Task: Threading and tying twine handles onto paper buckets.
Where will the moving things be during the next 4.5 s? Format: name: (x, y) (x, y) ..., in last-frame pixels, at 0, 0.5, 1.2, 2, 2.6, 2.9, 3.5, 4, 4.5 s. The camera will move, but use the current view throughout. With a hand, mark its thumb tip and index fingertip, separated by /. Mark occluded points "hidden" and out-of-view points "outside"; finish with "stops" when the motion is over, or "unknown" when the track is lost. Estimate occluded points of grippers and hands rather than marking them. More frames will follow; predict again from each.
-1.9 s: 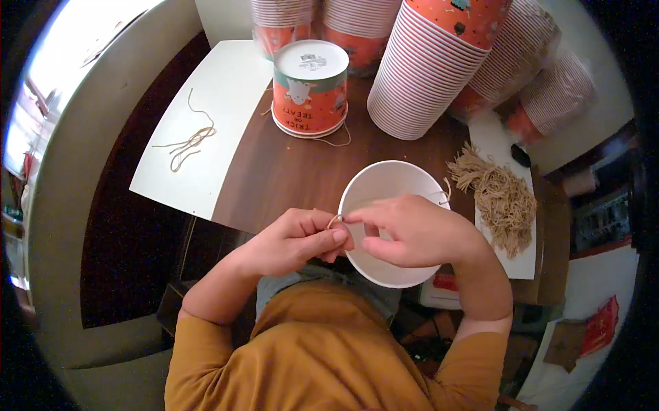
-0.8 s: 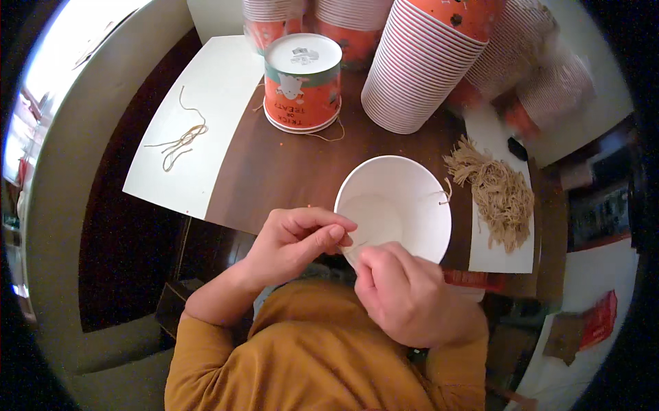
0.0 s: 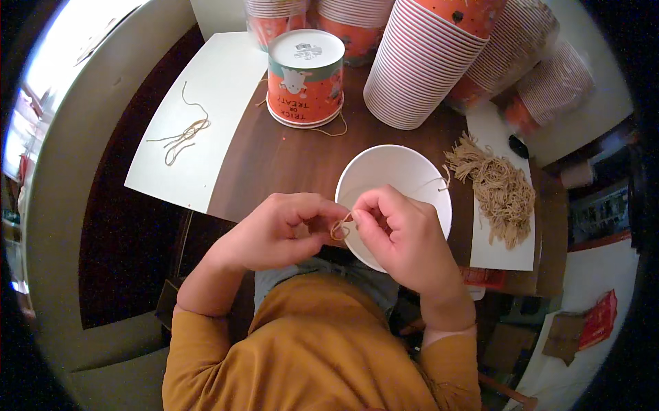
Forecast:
orange Halloween paper bucket: (393, 206) (394, 203) (386, 165) (315, 134) (313, 131) (313, 132) (318, 130) (304, 136) (307, 135)
piece of tan twine: (341, 227) (344, 231) (344, 207) (310, 192) (302, 189) (303, 191) (297, 190) (301, 204) (290, 193)
left hand: (328, 238)/(347, 216) (337, 237)/(345, 228) (334, 218)/(333, 211) (304, 201)/(298, 195) (310, 205)/(311, 191) (307, 208)/(309, 196) (304, 215)/(307, 207) (292, 215)/(293, 209) (296, 221)/(297, 211)
right hand: (360, 215)/(366, 211) (355, 237)/(364, 231) (355, 223)/(361, 218) (328, 191)/(315, 190) (323, 194)/(312, 195) (326, 191)/(313, 191) (318, 191)/(304, 196) (331, 184)/(318, 192) (314, 225)/(308, 205)

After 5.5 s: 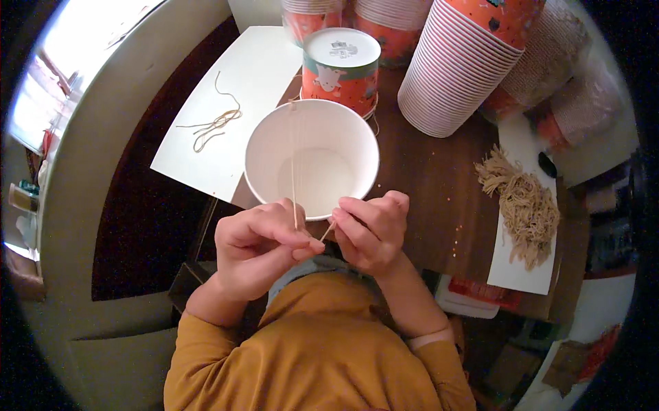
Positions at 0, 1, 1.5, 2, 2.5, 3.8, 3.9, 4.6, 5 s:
orange Halloween paper bucket: (312, 161) (368, 179) (391, 168) (315, 77) (354, 51) (348, 68) stops
orange Halloween paper bucket: (496, 16) (496, 16) (496, 16) (496, 16) (496, 16) outside outside hidden (461, 186)
piece of tan twine: (295, 211) (430, 172) (369, 236) (347, 165) (329, 111) hidden hidden hidden hidden
left hand: (311, 249)/(303, 244) (282, 191)/(280, 169) (347, 199)/(334, 152) (285, 153)/(266, 84) (326, 65)/(309, 42) (509, 54)/outside (511, 44)/outside (515, 72)/outside (416, 237)/(432, 228)
right hand: (337, 220)/(338, 216) (378, 145)/(374, 136) (441, 210)/(415, 157) (384, 144)/(374, 126) (362, 95)/(354, 97) outside outside unknown

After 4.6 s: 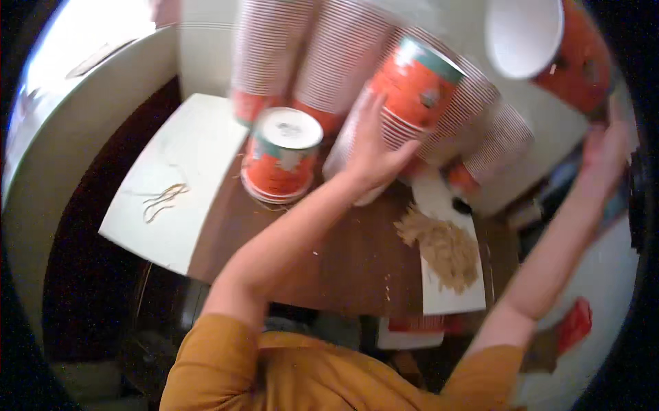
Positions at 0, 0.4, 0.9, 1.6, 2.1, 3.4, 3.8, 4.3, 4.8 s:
orange Halloween paper bucket: (556, 53) (381, 240) (351, 241) stops
piece of tan twine: hidden hidden hidden hidden hidden (418, 236) (432, 229) (435, 235) (383, 250)
left hand: (416, 145)/(382, 90) (351, 286)/(362, 275) (300, 277)/(311, 262) (282, 277)/(291, 262) (287, 279)/(293, 268) (376, 243)/(372, 256) (398, 252)/(408, 214) (395, 267)/(393, 280) (383, 264)/(373, 278)
right hand: (601, 100)/(602, 86) (398, 268)/(387, 256) (458, 234)/(458, 234) (456, 254)/(456, 254) (427, 275)/(427, 272) (483, 219)/(481, 227) (450, 216)/(450, 219) (474, 204)/(471, 210) (379, 282)/(368, 223)

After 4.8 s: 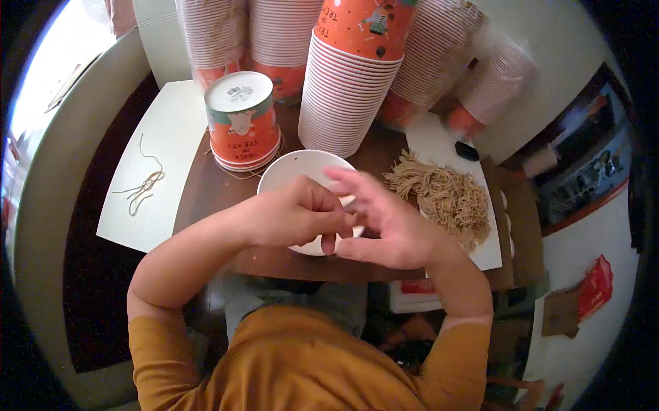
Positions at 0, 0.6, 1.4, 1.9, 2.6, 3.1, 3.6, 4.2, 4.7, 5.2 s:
orange Halloween paper bucket: (312, 201) (312, 201) (325, 238) (328, 228) (326, 226) stops
piece of tan twine: (350, 207) hidden hidden hidden hidden hidden hidden hidden (327, 282) (332, 269)
left hand: (349, 223)/(341, 241) (325, 173)/(316, 202) (272, 287)/(281, 278) (267, 278)/(276, 267) (267, 278)/(273, 266) (267, 282)/(280, 267) (269, 278)/(275, 266) (270, 278)/(276, 267) (268, 277)/(276, 265) (267, 276)/(281, 261)
right hand: (338, 247)/(327, 176) (329, 185)/(323, 176) (318, 265)/(324, 263) (341, 273)/(342, 267) (340, 273)/(338, 269) (337, 276)/(337, 273) (338, 282)/(336, 278) (332, 274)/(334, 270) (339, 276)/(336, 273) (342, 283)/(338, 279)

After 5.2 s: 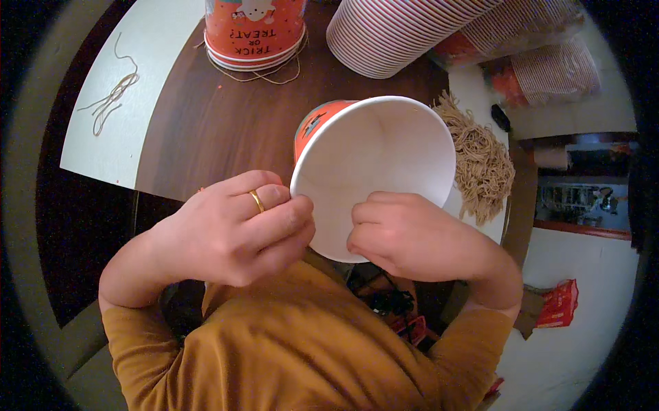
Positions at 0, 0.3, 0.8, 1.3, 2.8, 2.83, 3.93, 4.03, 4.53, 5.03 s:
orange Halloween paper bucket: (372, 178) (377, 160) (394, 131) (393, 128) (405, 154) (405, 154) (399, 143) (392, 138) (377, 119) (357, 100)
piece of tan twine: (362, 233) (368, 224) (379, 209) (375, 207) (353, 193) (356, 193) (350, 200) (341, 197) (319, 176) (311, 166)
left hand: (281, 243)/(304, 224) (292, 206)/(304, 185) (360, 204)/(362, 189) (360, 177)/(357, 170) (353, 187)/(359, 164) (355, 191)/(362, 170) (340, 205)/(347, 192) (333, 195)/(335, 184) (312, 172)/(308, 167) (305, 168)/(301, 163)
right hand: (372, 253)/(369, 247) (380, 258)/(371, 246) (393, 201)/(389, 185) (381, 192)/(374, 175) (365, 184)/(362, 183) (367, 187)/(364, 186) (370, 210)/(367, 203) (365, 203)/(356, 197) (348, 184)/(337, 178) (328, 167)/(318, 159)

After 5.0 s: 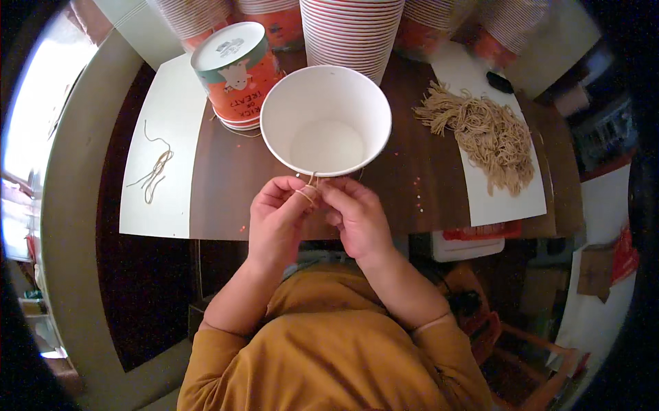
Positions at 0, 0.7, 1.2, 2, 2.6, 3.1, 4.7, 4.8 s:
orange Halloween paper bucket: (325, 121) (315, 122) (309, 122) (306, 125) (292, 121) (323, 107) (344, 142) (356, 148)
piece of tan twine: (311, 186) (306, 186) (311, 188) (313, 187) (313, 190) (303, 162) (409, 130) (411, 132)
left hand: (305, 188)/(301, 186) (303, 187)/(297, 182) (302, 192)/(300, 186) (306, 202)/(305, 193) (289, 204)/(287, 198) (294, 198)/(294, 191) (302, 94)/(305, 77) (304, 104)/(309, 85)
right hand: (325, 183)/(316, 179) (321, 186)/(311, 179) (326, 185)/(313, 183) (326, 184)/(313, 183) (333, 169)/(328, 175) (313, 187)/(304, 174) (397, 92)/(402, 89) (398, 98)/(406, 89)

